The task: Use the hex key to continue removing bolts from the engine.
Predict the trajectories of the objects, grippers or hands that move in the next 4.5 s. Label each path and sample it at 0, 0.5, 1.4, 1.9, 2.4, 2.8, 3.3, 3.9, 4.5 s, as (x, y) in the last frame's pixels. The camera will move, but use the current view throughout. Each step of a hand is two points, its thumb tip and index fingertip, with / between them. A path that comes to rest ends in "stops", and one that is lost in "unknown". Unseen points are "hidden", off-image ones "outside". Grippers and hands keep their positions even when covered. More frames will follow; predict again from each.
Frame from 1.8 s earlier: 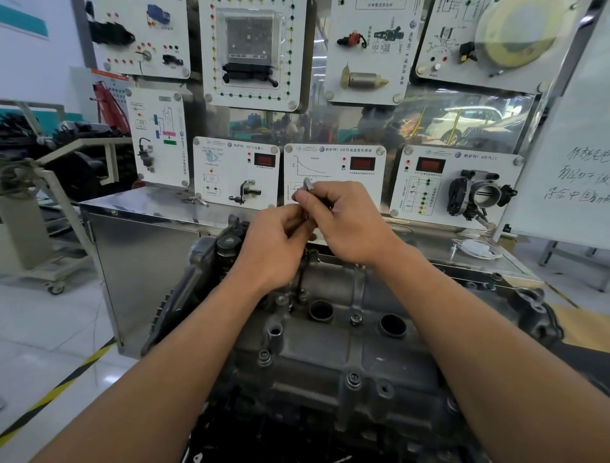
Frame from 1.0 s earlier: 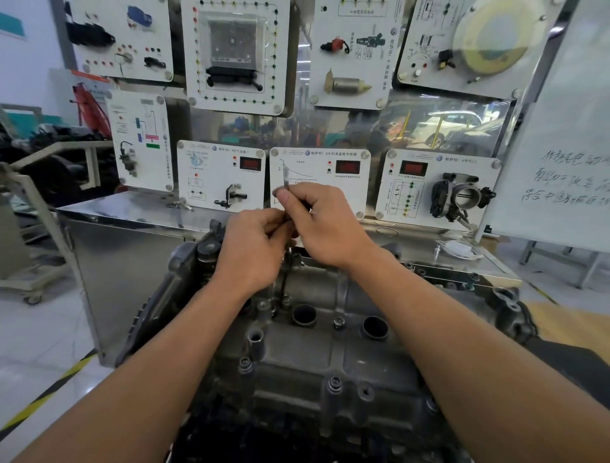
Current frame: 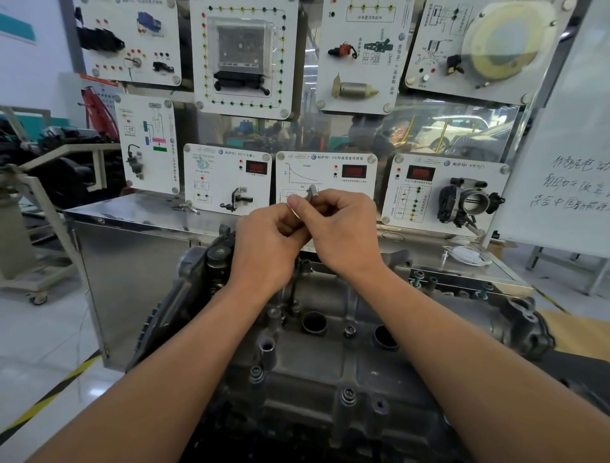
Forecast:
left hand: (313, 224)/(317, 222) (304, 223)/(308, 229) (306, 228)/(320, 217) (301, 227)/(318, 218) (301, 226)/(317, 222) (305, 224)/(316, 215) (302, 227)/(317, 234) (301, 222)/(315, 220) (298, 223)/(306, 222)
right hand: (295, 197)/(302, 217) (298, 195)/(294, 218) (300, 194)/(301, 219) (302, 193)/(306, 220) (298, 198)/(293, 213) (297, 196)/(297, 221) (293, 193)/(287, 208) (290, 195)/(284, 196) (292, 189)/(281, 188)

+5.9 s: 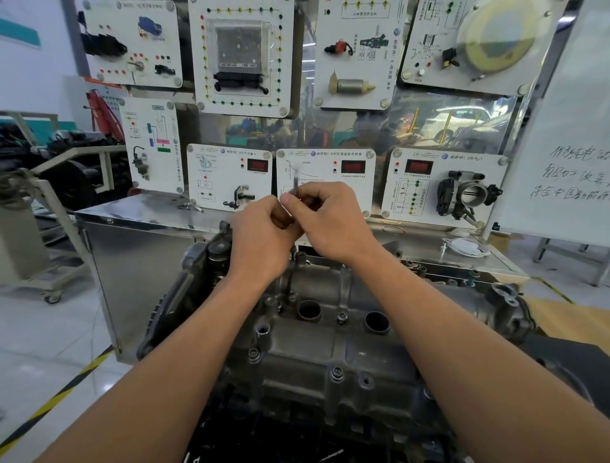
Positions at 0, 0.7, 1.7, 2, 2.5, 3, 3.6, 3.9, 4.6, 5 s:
silver L-shaped hex key: (295, 200) (315, 220) (312, 186) (286, 150) (244, 203) (238, 201) (239, 197) (239, 198) (232, 197) (231, 198)
small steel bolt: (293, 249) (295, 229) hidden hidden hidden hidden hidden hidden hidden hidden
left hand: (299, 219)/(294, 222) (293, 230)/(292, 220) (282, 170)/(279, 185) (267, 187)/(271, 193) (240, 225)/(251, 210) (239, 218)/(243, 209) (244, 217)/(243, 214) (244, 215)/(240, 218) (240, 214)/(239, 218) (239, 210)/(242, 217)
right hand: (285, 196)/(286, 211) (306, 198)/(304, 209) (331, 164)/(333, 200) (276, 147)/(275, 177) (236, 195)/(251, 215) (233, 189)/(245, 210) (231, 170)/(238, 195) (228, 171)/(234, 184) (228, 181)/(214, 171) (237, 184)/(218, 187)

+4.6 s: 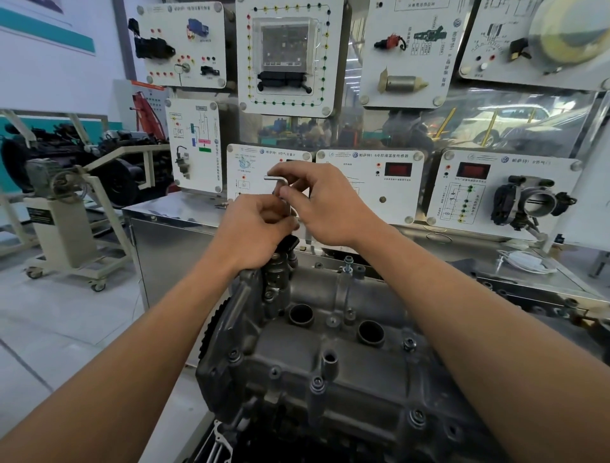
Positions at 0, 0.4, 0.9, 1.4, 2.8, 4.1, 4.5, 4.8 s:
right hand: (285, 186)/(271, 175) (294, 189)/(274, 192) (280, 181)/(281, 181) (285, 155)/(283, 185) (275, 173)/(286, 203) (276, 158)/(276, 171) (245, 166)/(257, 209) (269, 182)/(278, 188)

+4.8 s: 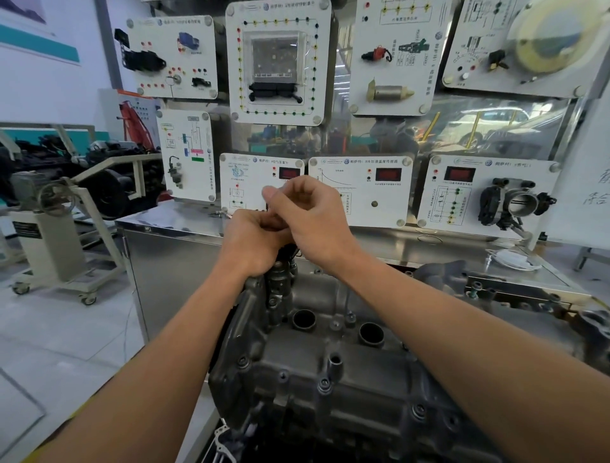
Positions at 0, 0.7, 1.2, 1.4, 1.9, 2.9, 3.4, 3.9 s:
left hand: (293, 232)/(295, 235) (272, 230)/(272, 241) (299, 228)/(292, 237) (294, 227)/(298, 233) (301, 228)/(289, 235) (300, 231)/(291, 234) (293, 224)/(302, 223) (297, 226)/(303, 217)
right hand: (269, 193)/(278, 199) (248, 173)/(252, 210) (290, 177)/(293, 167) (266, 170)/(271, 183) (273, 199)/(278, 174) (280, 220)/(290, 218) (290, 212)/(290, 221) (283, 206)/(284, 214)

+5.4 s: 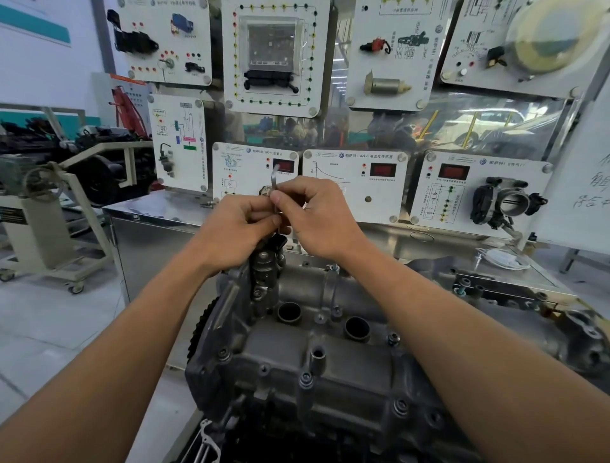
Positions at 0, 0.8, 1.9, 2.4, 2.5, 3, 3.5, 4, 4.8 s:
silver L-shaped hex key: (274, 196) (277, 198) (278, 199) (274, 198) (271, 200) (278, 181) (233, 265) (207, 284) (227, 290)
left hand: (279, 221)/(295, 212) (278, 221)/(293, 212) (284, 217)/(294, 206) (281, 223)/(293, 205) (276, 220)/(290, 211) (280, 211)/(287, 204) (251, 287)/(269, 279) (222, 308)/(221, 331) (233, 308)/(249, 297)
right hand: (278, 194)/(275, 200) (280, 192)/(282, 213) (278, 191)/(276, 206) (277, 191)/(272, 205) (275, 192)/(272, 210) (275, 147)/(285, 179) (223, 232)/(238, 262) (197, 263)/(208, 288) (198, 272)/(212, 280)

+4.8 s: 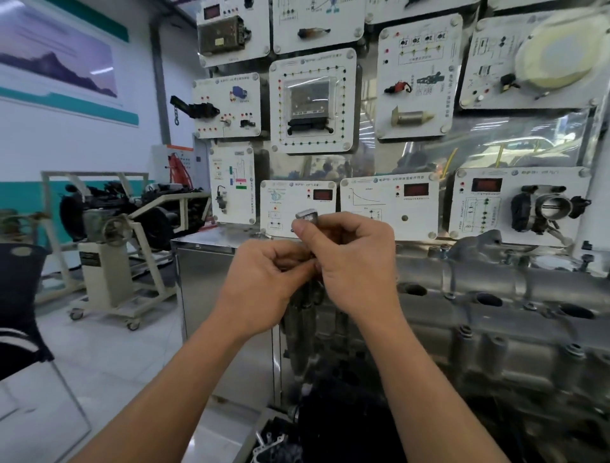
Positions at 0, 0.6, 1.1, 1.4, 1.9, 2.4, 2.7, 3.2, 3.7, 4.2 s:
silver L-shaped hex key: (314, 241) (312, 242) (304, 240) (300, 239) (308, 235) (305, 235) (300, 236) (299, 242) (313, 233) (299, 237)
left hand: (316, 259)/(328, 250) (310, 257)/(329, 250) (320, 265)/(305, 263) (305, 265)/(322, 254) (325, 265)/(306, 260) (313, 262)/(314, 259) (324, 261)/(299, 262) (306, 268)/(326, 260) (323, 266)/(314, 268) (317, 255)/(301, 260)
right hand: (295, 223)/(305, 229) (301, 227)/(299, 237) (298, 242)/(302, 243) (302, 238)/(297, 240) (299, 240)/(302, 240) (299, 235)/(294, 244) (297, 240)/(304, 242) (299, 237)/(286, 240) (301, 232)/(299, 244) (297, 233)/(290, 239)

